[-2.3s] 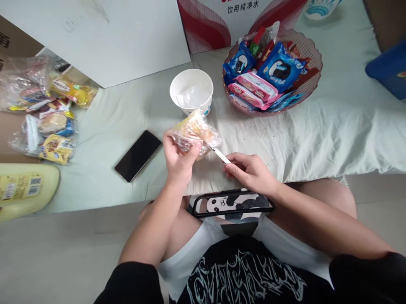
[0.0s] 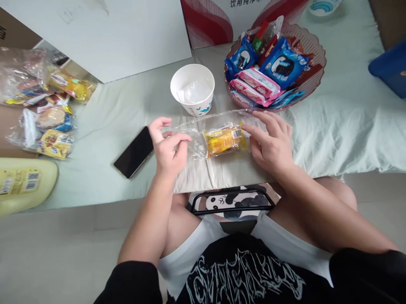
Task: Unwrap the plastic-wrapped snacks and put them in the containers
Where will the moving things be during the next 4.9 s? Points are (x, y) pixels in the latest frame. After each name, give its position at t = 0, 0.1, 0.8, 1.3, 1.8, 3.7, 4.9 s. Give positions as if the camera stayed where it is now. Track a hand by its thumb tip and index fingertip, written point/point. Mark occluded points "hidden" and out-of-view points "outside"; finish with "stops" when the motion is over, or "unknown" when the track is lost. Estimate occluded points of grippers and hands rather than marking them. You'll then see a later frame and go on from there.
bunch of yellow and red snack packets: (225, 140) (226, 138) (226, 140) (223, 137) (223, 139) outside (260, 47)
clear plastic wrap: (221, 137) (221, 135) (222, 135) (221, 139) (221, 155) (260, 151) (203, 173)
left hand: (185, 135)/(185, 136) (196, 140)/(191, 134) (197, 146)/(192, 138) (189, 159)/(183, 161) (199, 148)/(195, 147) (186, 140)/(179, 147) (187, 145)/(183, 151)
right hand: (254, 137)/(240, 127) (253, 138)/(242, 125) (251, 141)/(246, 131) (259, 150)/(258, 152) (235, 153)/(226, 149) outside (241, 38)/(269, 45)

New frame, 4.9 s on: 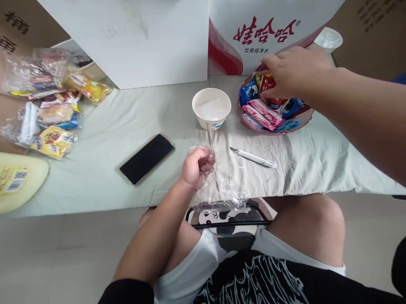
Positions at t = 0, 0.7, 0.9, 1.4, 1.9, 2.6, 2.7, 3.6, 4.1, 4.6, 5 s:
bunch of yellow and red snack packets: (270, 84) (279, 91) stops
clear plastic wrap: (221, 182) (229, 202) (240, 202) (209, 194) (240, 169) (238, 161) (242, 154) (246, 161) (250, 167) (255, 206) (242, 174)
left hand: (208, 155)/(202, 160) (208, 157)/(202, 162) (209, 159)/(205, 164) (201, 162)/(188, 169) (209, 156)/(192, 156) (214, 156)/(204, 149) (211, 149)/(200, 142) (190, 142)/(192, 145) (196, 152)/(193, 141) (211, 157)/(215, 139) (238, 176)/(236, 149)
right hand: (255, 76)/(275, 84) (281, 83)/(285, 82) (248, 165)/(248, 140) (236, 166)/(238, 140) (275, 148)/(286, 129) (263, 145)/(266, 149) (265, 142)/(269, 146) unknown

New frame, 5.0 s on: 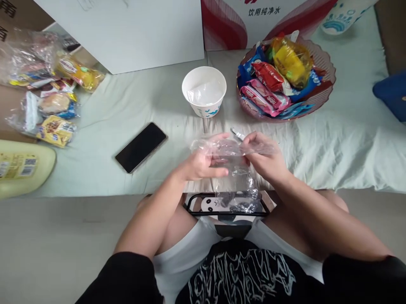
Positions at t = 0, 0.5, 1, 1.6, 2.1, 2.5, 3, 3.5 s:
clear plastic wrap: (233, 167) (230, 168) (237, 165) (226, 154) (230, 147) (232, 154) (229, 165) (228, 159)
left hand: (226, 170)/(230, 140) (214, 147)/(213, 142) (211, 148)/(210, 147) (211, 147)/(205, 133) (217, 145)/(213, 141) (204, 140)/(208, 149) (213, 153)/(212, 130) (230, 157)/(227, 156)
right hand: (234, 149)/(244, 149) (242, 144)/(246, 142) (243, 146)/(249, 135) (241, 152)/(250, 131) (241, 147)/(248, 148) (258, 138)/(251, 152) (246, 155)/(236, 156) (232, 157)/(234, 157)

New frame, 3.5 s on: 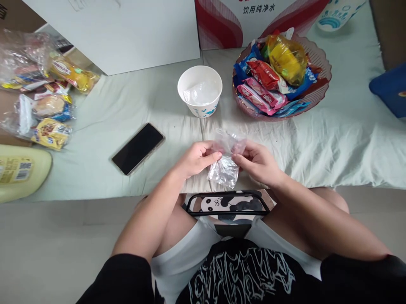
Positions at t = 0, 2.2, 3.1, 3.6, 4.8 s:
clear plastic wrap: (226, 158) (206, 95) (201, 94) stops
clear plastic wrap: (73, 73) (73, 73) (73, 73) (65, 70) (230, 149)
yellow snack packet: (73, 73) (73, 73) (73, 73) (69, 73) (224, 151)
left hand: (227, 157)/(224, 155) (201, 92)/(200, 91) (106, 122)/(113, 144) (86, 132)/(93, 148) (230, 173)/(225, 127)
right hand: (229, 156)/(232, 156) (243, 154)/(241, 155) (164, 135)/(155, 135) (100, 97)/(89, 90) (235, 153)/(227, 137)

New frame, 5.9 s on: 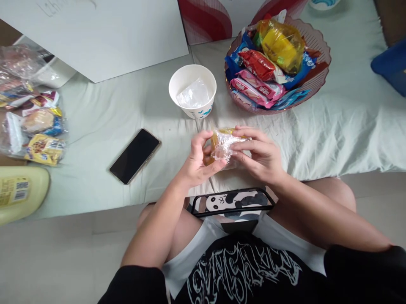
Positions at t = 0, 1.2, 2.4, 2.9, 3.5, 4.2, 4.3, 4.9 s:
white utility knife: hidden (233, 155) (255, 134) stops
clear plastic wrap: (226, 147) (209, 128) (220, 148) (226, 152) (227, 152) (224, 145) (222, 145) (206, 154)
yellow snack packet: (222, 145) (206, 129) (224, 149) (221, 151) (222, 154) (221, 151) (221, 150) (216, 153)
left hand: (224, 164)/(216, 139) (213, 149)/(214, 143) (199, 139)/(197, 145) (189, 151)/(189, 134) (191, 147)/(190, 149) (179, 139)/(178, 137) (199, 152)/(195, 143) (186, 177)/(182, 183)
right hand: (232, 154)/(227, 151) (236, 152)/(228, 163) (240, 157)/(239, 141) (274, 150)/(275, 139) (277, 127)/(272, 127) (246, 152)/(242, 137) (247, 151)/(242, 138) (249, 168)/(237, 168)

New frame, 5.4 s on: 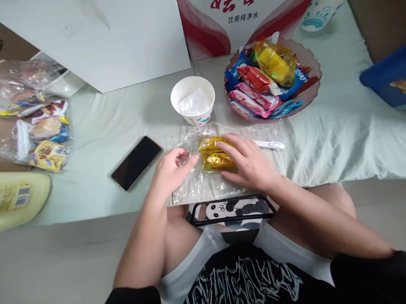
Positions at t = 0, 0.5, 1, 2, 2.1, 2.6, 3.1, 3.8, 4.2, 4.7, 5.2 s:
clear plastic wrap: (213, 165) (214, 165) (206, 157) (198, 146) (199, 146) (200, 149) (196, 144) (196, 147) (199, 157) (236, 170) (248, 167)
yellow snack packet: (219, 160) (227, 160) (257, 141) (353, 79) (344, 83) (335, 64) outside (267, 38) (243, 62) stops
yellow snack packet: (216, 144) (227, 141) (245, 131) (300, 100) (299, 101) (301, 98) stops
left hand: (196, 157)/(189, 158) (206, 154)/(197, 158) (182, 141)/(176, 147) (185, 142)/(178, 147) (185, 141)/(179, 147) (188, 139)/(180, 145) (187, 139)/(180, 147) (186, 142)/(180, 146) (189, 145)/(184, 151) (207, 178)/(205, 170) (215, 170)/(210, 143)
right hand: (223, 168)/(216, 146) (225, 168)/(226, 135) unknown

